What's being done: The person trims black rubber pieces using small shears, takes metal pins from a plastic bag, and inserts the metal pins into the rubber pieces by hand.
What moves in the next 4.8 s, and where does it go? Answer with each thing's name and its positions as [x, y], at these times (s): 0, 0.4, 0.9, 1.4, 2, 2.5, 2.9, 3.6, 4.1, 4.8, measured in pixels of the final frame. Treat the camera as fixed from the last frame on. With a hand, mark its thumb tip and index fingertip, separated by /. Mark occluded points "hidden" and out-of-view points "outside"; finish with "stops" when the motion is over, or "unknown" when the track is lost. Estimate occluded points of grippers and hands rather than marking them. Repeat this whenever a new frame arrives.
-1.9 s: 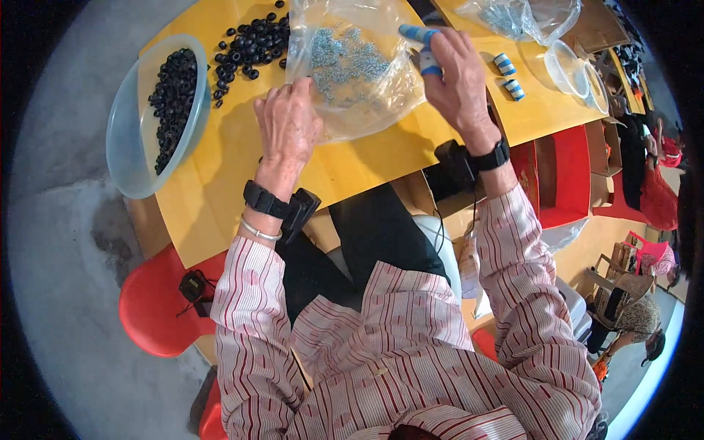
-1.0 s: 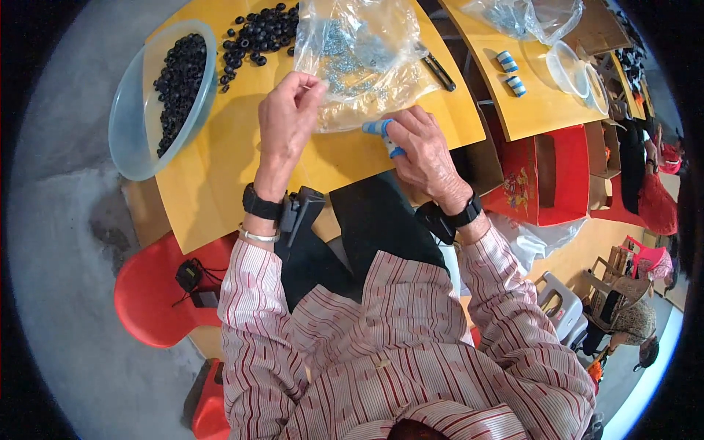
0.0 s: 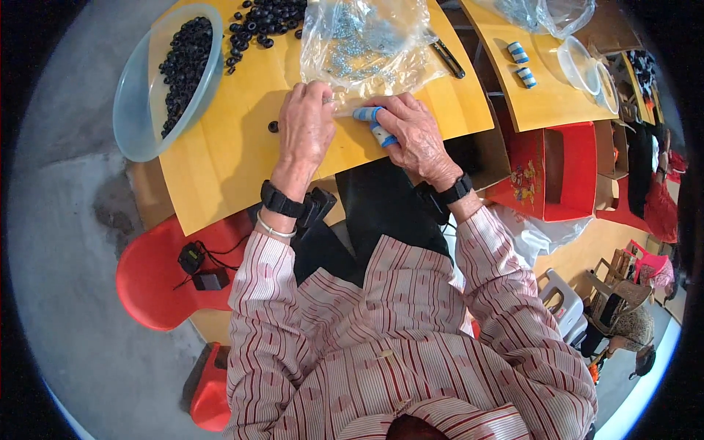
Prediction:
clear plastic bag of metal pins: [363, 46] [366, 33] [362, 30] [367, 28] [360, 43] stops
small clear bowl of metal pins: [606, 88] [606, 88] [606, 88] [606, 88] [606, 88] [589, 84] [608, 113] [492, 137] [470, 138] [452, 145]
left hand: [330, 106]/[326, 93] [333, 95]/[332, 85] [329, 93]/[333, 72] [335, 80]/[339, 57] [339, 128]/[339, 110] [319, 202]/[320, 193] [322, 204]/[323, 194] [397, 196]/[401, 161] [394, 189]/[384, 150] [370, 179]/[361, 144]
right hand: [388, 137]/[374, 119] [381, 140]/[366, 118] [374, 144]/[365, 122] [375, 148]/[362, 122] [502, 97]/[509, 82] [593, 100]/[587, 98] [611, 140]/[602, 135] [520, 141]/[502, 125] [505, 140]/[488, 117] [493, 141]/[480, 121]

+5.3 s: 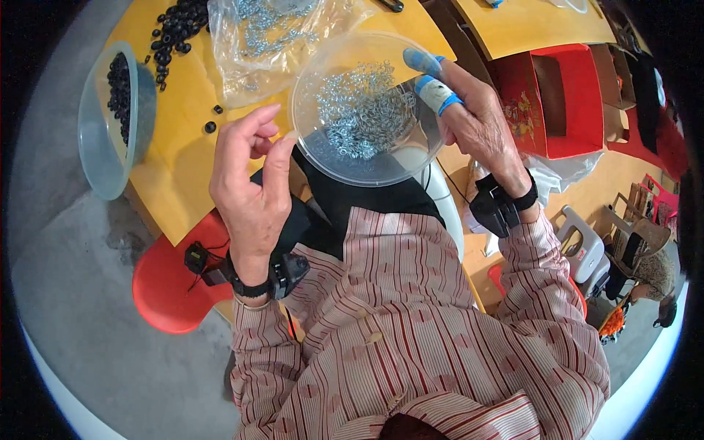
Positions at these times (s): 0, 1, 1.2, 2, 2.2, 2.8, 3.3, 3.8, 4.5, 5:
clear plastic bag of metal pins: [277, 31] [277, 31] [277, 31] [289, 10] [287, 4] outside [275, 7] [274, 1] [273, 11] [279, 3]
small clear bowl of metal pins: [368, 108] [423, 51] [492, 26] [553, 17] [554, 20] [557, 12] stops
left hand: [290, 140]/[276, 109] [267, 83]/[269, 67] [254, 57]/[257, 39] outside outside outside outside outside [232, 55]/[227, 56] [244, 42]/[249, 48]
right hand: [428, 88]/[412, 64] [484, 54]/[471, 34] [543, 50]/[528, 31] [575, 44]/[567, 55] [576, 48]/[567, 54] [494, 45]/[499, 34] outside outside outside [305, 104]/[279, 86]

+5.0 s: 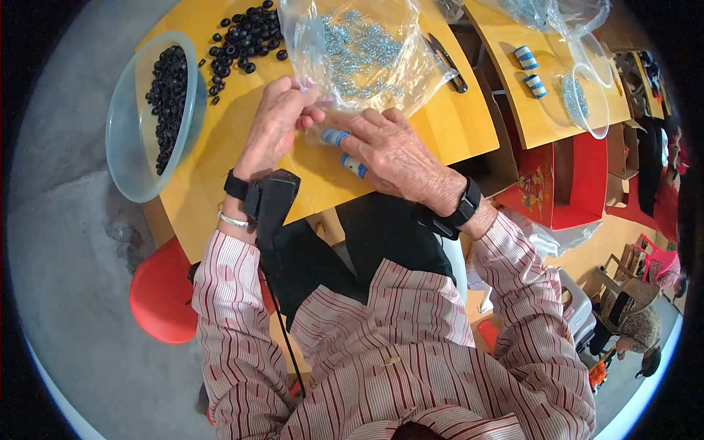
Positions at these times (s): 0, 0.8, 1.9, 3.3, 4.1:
handful of metal pins: hidden hidden hidden outside [306, 25]
left hand: [318, 83]/[318, 89] [314, 84]/[320, 89] [374, 60]/[357, 25] outside [326, 5]/outside
right hand: [362, 160]/[343, 137] [363, 53]/[343, 25] [387, 158]/[376, 135] [381, 158]/[371, 137] [381, 154]/[375, 135]

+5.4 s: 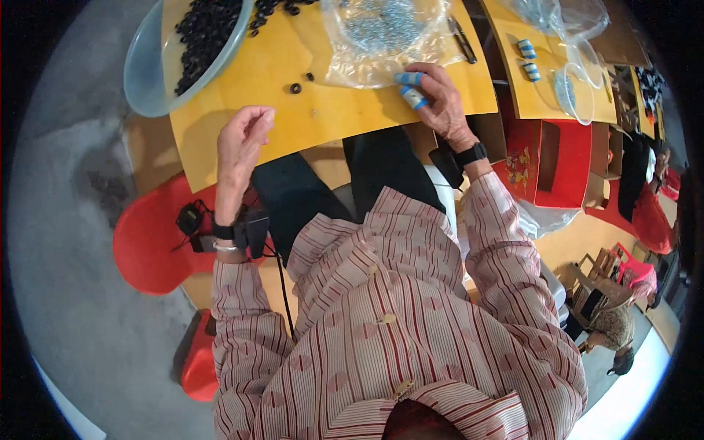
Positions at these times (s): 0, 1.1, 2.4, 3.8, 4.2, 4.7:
round black rubber piece: [295, 88] [295, 88] [296, 89] [318, 135] [309, 135] [293, 134]
left hand: [269, 113]/[271, 115] [313, 133]/[319, 115] [304, 100]/[298, 81] [330, 146]/[315, 128] [315, 146]/[311, 124] [279, 136]/[305, 126]
right hand: [407, 96]/[401, 80] [365, 156]/[352, 134] [386, 122]/[386, 100] [351, 135]/[348, 104] [354, 136]/[350, 104] [349, 138]/[344, 109]

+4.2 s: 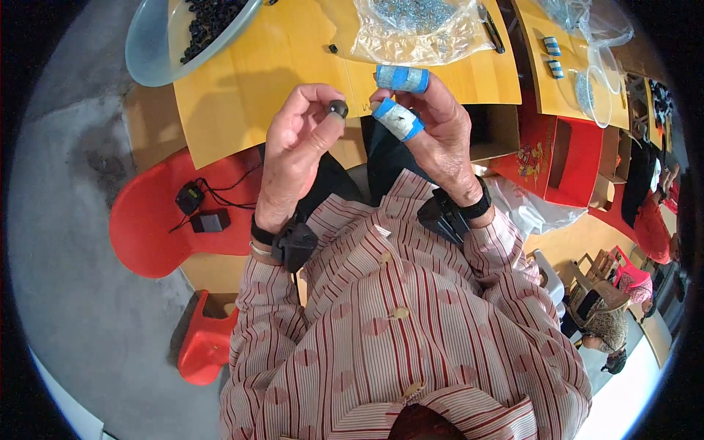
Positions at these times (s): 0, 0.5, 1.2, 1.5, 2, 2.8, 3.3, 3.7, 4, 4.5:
round black rubber piece: [338, 108] [320, 105] [340, 114] [348, 117] [338, 116] [319, 116] [310, 117] [313, 108] [312, 108] [286, 106]
single coiled metal pin: [367, 107] [361, 110] [356, 113] [355, 119] [339, 115] [320, 116] [311, 117] [315, 108] [315, 108] hidden
left hand: [341, 121]/[337, 97] [299, 108]/[330, 99] [327, 116]/[342, 107] [335, 120]/[345, 109] [319, 119]/[343, 110] [342, 165]/[355, 140] [316, 124]/[313, 109] [321, 116]/[317, 101] [321, 117]/[315, 100] [290, 114]/[286, 97]
right hand: [382, 113]/[380, 80] [375, 116]/[372, 84] [369, 118]/[364, 83] [369, 123]/[358, 92] [373, 134]/[363, 96] [383, 162]/[329, 139] [377, 95]/[364, 72] [352, 56]/[336, 39] [352, 52]/[335, 34] [308, 64]/[309, 54]

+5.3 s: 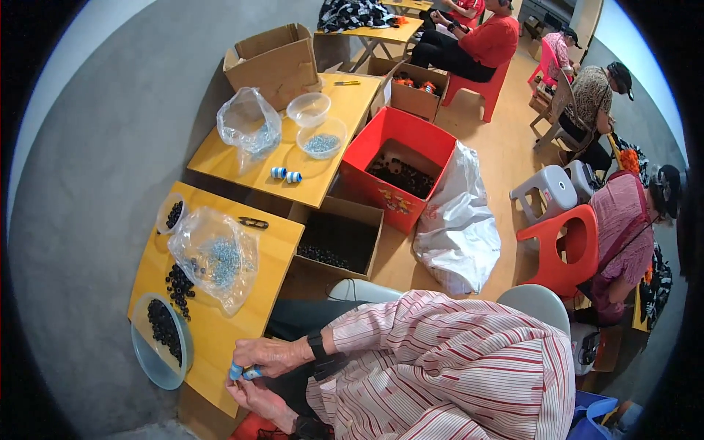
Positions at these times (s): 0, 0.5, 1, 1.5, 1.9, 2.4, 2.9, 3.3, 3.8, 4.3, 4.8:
round black rubber piece: hidden hidden [245, 384] [257, 383] [274, 377] [280, 372] [282, 366] stops
small black rubber plug: hidden hidden [256, 382] [255, 377] [273, 370] [281, 368] [281, 365] [285, 363] [291, 364] [293, 361] [286, 362]
single coiled metal pin: hidden hidden [244, 384] [259, 383] [274, 376] hidden hidden hidden hidden hidden hidden
left hand: [237, 377]/[231, 370] [244, 380]/[236, 375] [252, 383]/[239, 380] [264, 381]/[249, 379] [282, 375]/[266, 379] [291, 371]/[276, 372] [290, 366]/[277, 367] [294, 363]/[280, 364] [295, 368]/[284, 366] stops
right hand: [248, 381]/[239, 378] [256, 378]/[244, 373] [261, 378]/[242, 369] [271, 378]/[250, 369] [277, 365]/[255, 357] [284, 361]/[260, 354] [288, 359]/[265, 353] [292, 359]/[274, 355] [296, 359]/[277, 357] stops

